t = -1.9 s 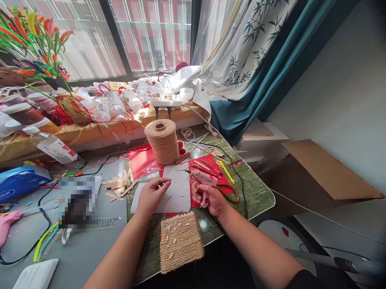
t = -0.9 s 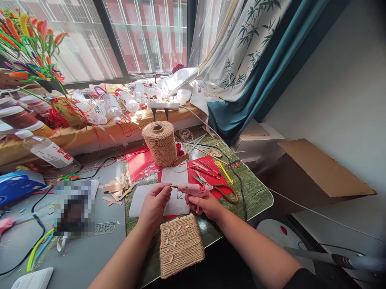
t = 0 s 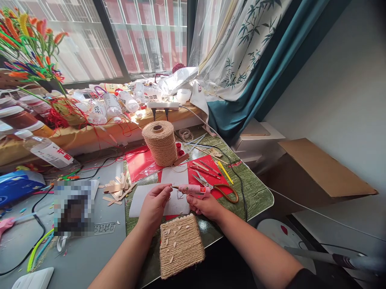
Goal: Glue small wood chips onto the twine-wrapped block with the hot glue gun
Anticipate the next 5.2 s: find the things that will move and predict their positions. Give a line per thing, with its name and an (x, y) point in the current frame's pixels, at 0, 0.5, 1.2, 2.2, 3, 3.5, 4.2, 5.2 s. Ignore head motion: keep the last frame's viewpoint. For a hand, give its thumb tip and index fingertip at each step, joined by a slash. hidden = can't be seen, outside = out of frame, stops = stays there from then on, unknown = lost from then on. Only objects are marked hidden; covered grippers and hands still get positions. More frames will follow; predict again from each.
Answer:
pink hot glue gun: (194, 190) (194, 191) (195, 191) (207, 182) stops
left hand: (169, 188)/(169, 185) (169, 188)/(169, 185) (168, 186)/(168, 185) (148, 188)/(148, 189) (133, 192)/(137, 190) (136, 193)/(136, 195) (140, 188)/(133, 198) (143, 184)/(141, 189)
right hand: (187, 198)/(181, 196) (187, 199)/(180, 194) (188, 198)/(181, 191) (207, 189)/(205, 195) (204, 189)/(204, 194) stops

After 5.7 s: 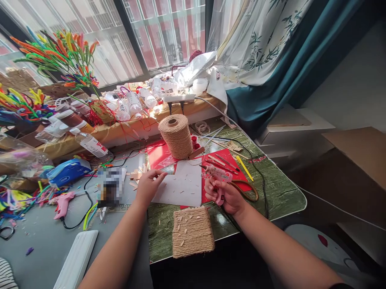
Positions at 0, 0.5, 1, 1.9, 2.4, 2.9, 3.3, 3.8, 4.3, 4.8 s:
left hand: (166, 173)/(165, 176) (163, 176)/(161, 179) (157, 174)/(162, 172) (149, 171)/(152, 175) (153, 173)/(153, 172) (148, 172)/(149, 175) (151, 171)/(153, 169) (150, 170)/(151, 174) (153, 172)/(154, 173) (154, 172)/(155, 169)

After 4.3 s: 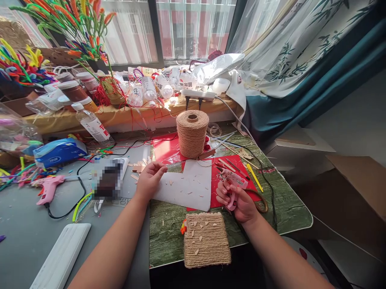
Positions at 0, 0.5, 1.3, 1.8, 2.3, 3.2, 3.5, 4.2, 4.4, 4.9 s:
left hand: (166, 167)/(165, 169) (167, 167)/(166, 163) (158, 163)/(157, 166) (158, 164)/(155, 162) (161, 165)/(162, 160) (144, 160)/(154, 159) (148, 160)/(147, 172) (139, 166)/(159, 150) (136, 161)/(159, 152) (156, 162)/(156, 160)
right hand: (230, 186)/(230, 191) (231, 187)/(231, 192) (227, 185)/(228, 190) (234, 184)/(233, 189) stops

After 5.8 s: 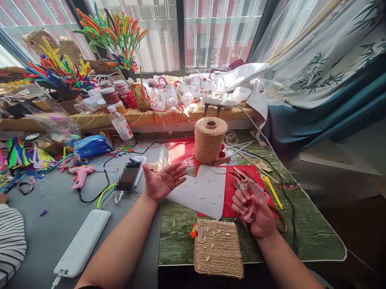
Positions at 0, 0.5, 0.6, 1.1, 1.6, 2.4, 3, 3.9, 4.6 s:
pink hot glue gun: (255, 193) (254, 190) (255, 191) (255, 191) (291, 189) outside (264, 210) (268, 205) (267, 207)
left hand: (143, 163)/(179, 163) (170, 163)/(171, 162) (171, 162)/(170, 160) (164, 158)/(164, 164) (171, 163)/(168, 165) (170, 163)/(169, 164) (162, 158)/(162, 171) (165, 160)/(165, 171) (171, 166)/(169, 166)
right hand: (251, 196)/(251, 201) (250, 196)/(251, 200) (251, 196)/(252, 200) (252, 196)/(252, 200) (280, 194)/(283, 198) (378, 195)/(383, 201) (256, 213)/(255, 217) (257, 210)/(255, 212) (257, 211)/(255, 212)

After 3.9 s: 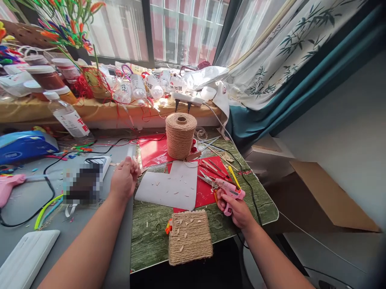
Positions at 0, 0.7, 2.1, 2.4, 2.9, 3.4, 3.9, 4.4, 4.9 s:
left hand: (133, 159)/(133, 171) (140, 166)/(138, 166) (135, 162)/(137, 161) (135, 162)/(137, 162) (135, 163)/(134, 162) (137, 164)/(135, 164) (138, 163)/(139, 158) (135, 163)/(136, 161) (130, 166)/(131, 166)

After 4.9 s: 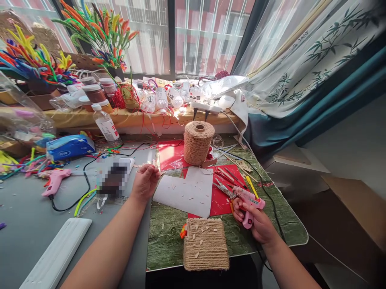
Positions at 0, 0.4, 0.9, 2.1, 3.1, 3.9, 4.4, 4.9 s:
left hand: (153, 167)/(153, 167) (159, 169)/(159, 162) (160, 166)/(161, 164) (172, 172)/(171, 170) (161, 185)/(165, 193) (187, 185)/(189, 184) (183, 181)/(184, 180) (184, 183)/(184, 183)

